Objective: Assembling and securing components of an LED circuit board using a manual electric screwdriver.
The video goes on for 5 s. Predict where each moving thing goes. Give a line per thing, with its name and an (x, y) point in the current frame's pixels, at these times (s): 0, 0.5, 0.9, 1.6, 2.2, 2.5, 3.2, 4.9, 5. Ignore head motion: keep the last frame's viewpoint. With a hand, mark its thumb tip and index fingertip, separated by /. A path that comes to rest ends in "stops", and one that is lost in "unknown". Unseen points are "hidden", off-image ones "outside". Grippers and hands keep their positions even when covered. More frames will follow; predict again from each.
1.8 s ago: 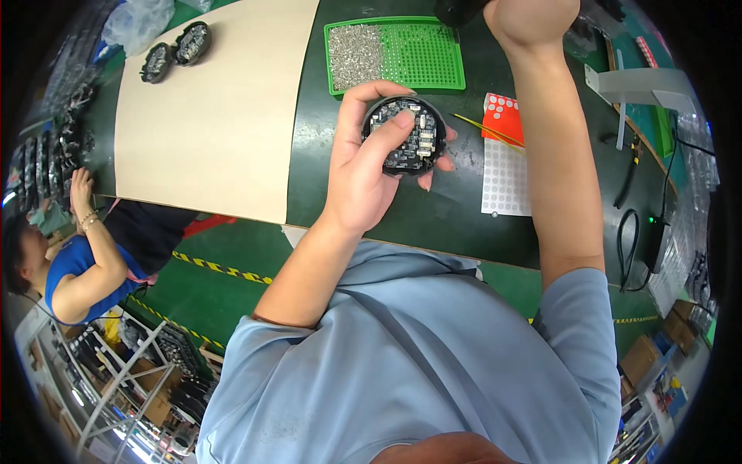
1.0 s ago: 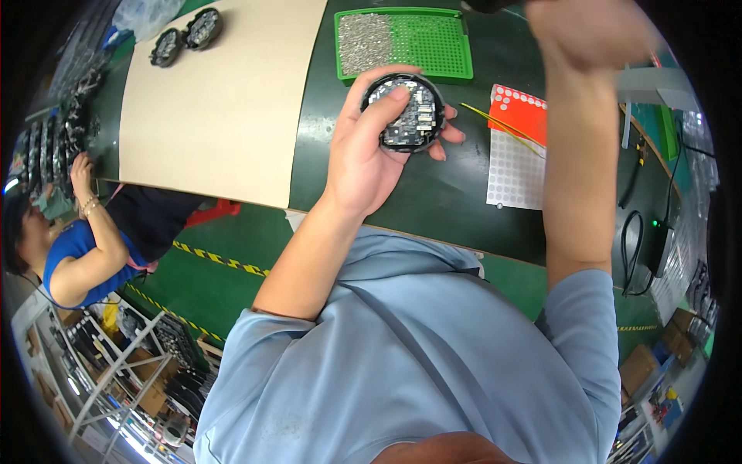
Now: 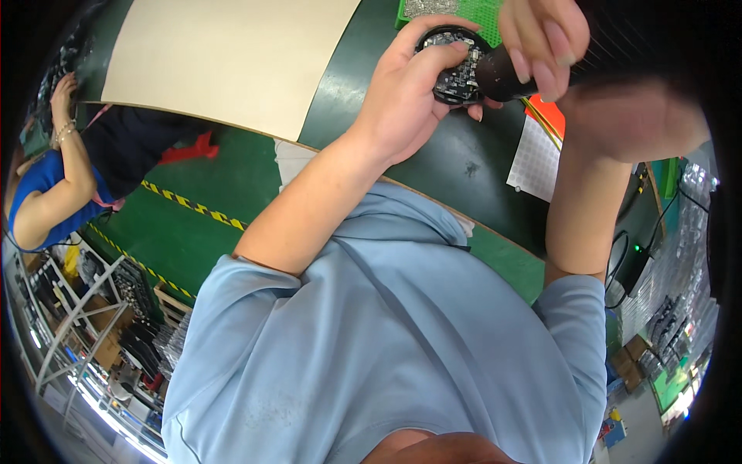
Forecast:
round black housing with circuit board: (454, 66) (455, 67) (471, 99) (508, 128) hidden hidden hidden hidden hidden
round black housing with circuit board: outside outside outside outside hidden hidden hidden (432, 118) (433, 122)
left hand: (460, 48)/(471, 30) (462, 49)/(472, 27) (479, 89)/(488, 62) (501, 113)/(516, 72) unknown

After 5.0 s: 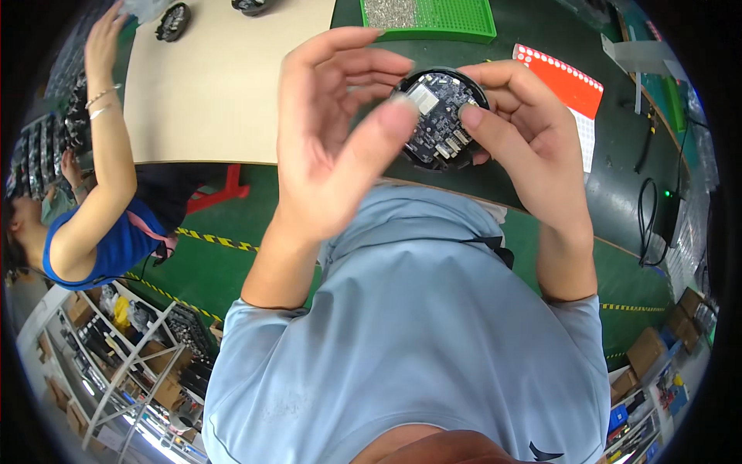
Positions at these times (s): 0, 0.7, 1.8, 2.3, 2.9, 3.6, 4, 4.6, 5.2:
round black housing with circuit board: (441, 118) (447, 135) (454, 175) (445, 140) (432, 72) (429, 64) stops
left hand: (409, 112)/(377, 31) (447, 105)/(477, 117) (462, 166)/(487, 128) (453, 112)/(464, 81) (433, 46)/(437, 31) (427, 38)/(439, 21) (426, 40)/(449, 30) (434, 40)/(450, 27) (434, 43)/(446, 31)
right hand: (463, 110)/(455, 84) (473, 125)/(470, 94) unknown

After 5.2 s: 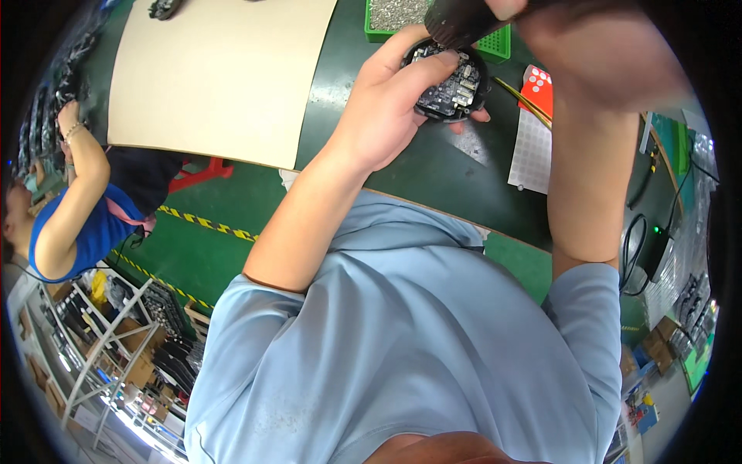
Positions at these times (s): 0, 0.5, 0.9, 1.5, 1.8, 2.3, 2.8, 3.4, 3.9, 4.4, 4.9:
black electric screwdriver: (473, 16) outside outside outside (554, 14) (501, 10) (496, 13) (485, 11) stops
round black housing with circuit board: (445, 80) (440, 83) (432, 71) (429, 69) (422, 72) (427, 68) stops
left hand: (451, 59)/(465, 45) (443, 59)/(451, 39) (431, 45)/(445, 28) (426, 42)/(447, 27) (423, 49)/(444, 36) (423, 44)/(449, 39) (419, 36)/(449, 37) (418, 38)/(449, 38) (416, 29)/(452, 35) stops

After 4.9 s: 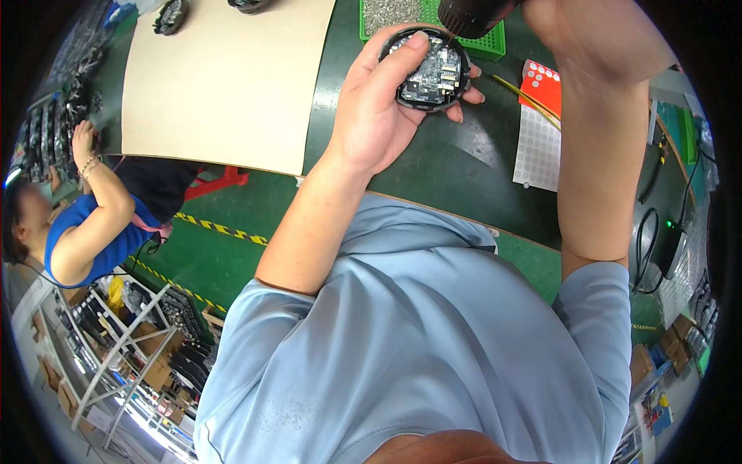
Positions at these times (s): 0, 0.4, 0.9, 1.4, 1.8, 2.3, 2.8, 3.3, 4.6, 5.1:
black electric screwdriver: (475, 14) (476, 6) outside outside outside outside outside outside outside hidden
round black housing with circuit board: (425, 70) (425, 67) (422, 61) (449, 99) (450, 101) (424, 78) (413, 76) (419, 68) (427, 61) (418, 62)
left hand: (412, 35)/(447, 37) (424, 48)/(436, 33) (420, 38)/(430, 24) (453, 84)/(452, 36) (455, 92)/(451, 53) (425, 55)/(430, 30) (409, 48)/(421, 23) (411, 52)/(428, 17) (424, 40)/(436, 14) (414, 43)/(417, 15)

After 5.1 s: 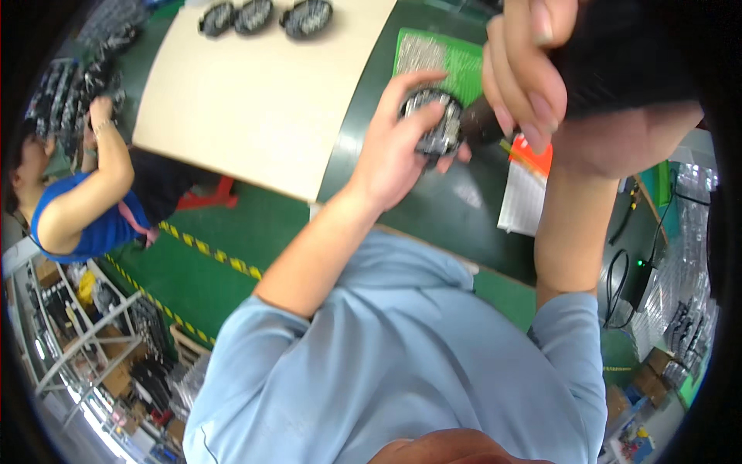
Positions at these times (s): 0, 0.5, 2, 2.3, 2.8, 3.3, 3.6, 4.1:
black electric screwdriver: (603, 64) (567, 9) outside (572, 0) (607, 51) (552, 100) hidden hidden
round black housing with circuit board: (432, 122) (404, 120) hidden hidden hidden hidden hidden hidden
round black housing with circuit board: (307, 17) (307, 17) (307, 17) (307, 17) (323, 41) (421, 174) (428, 175) (443, 181)
left hand: (433, 105)/(438, 80) (405, 94)/(400, 64) unknown

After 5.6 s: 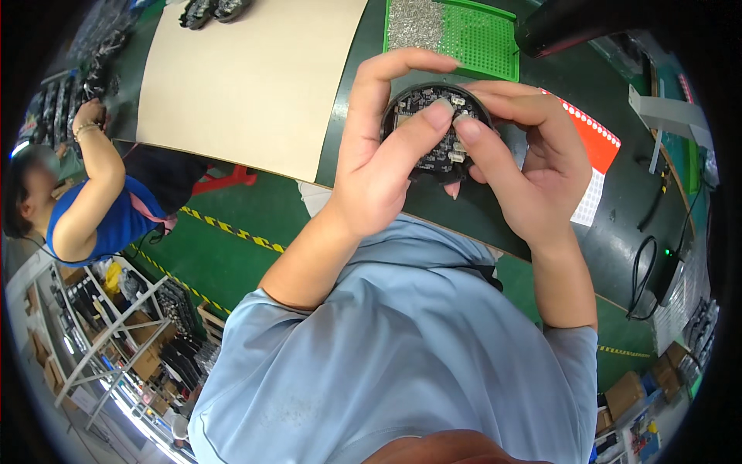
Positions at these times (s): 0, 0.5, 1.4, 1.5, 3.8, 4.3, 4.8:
black electric screwdriver: (574, 21) (574, 21) outside outside hidden hidden outside
round black housing with circuit board: (437, 132) (446, 111) (453, 113) (448, 113) (455, 113) (451, 108) (444, 107)
left hand: (442, 111)/(443, 61) (445, 92)/(457, 69) (457, 91)/(464, 72) (454, 91)/(462, 73) (463, 90)/(480, 74) (457, 87)/(473, 64) (446, 87)/(453, 66)
right hand: (465, 128)/(480, 101) (543, 77)/(554, 76) unknown

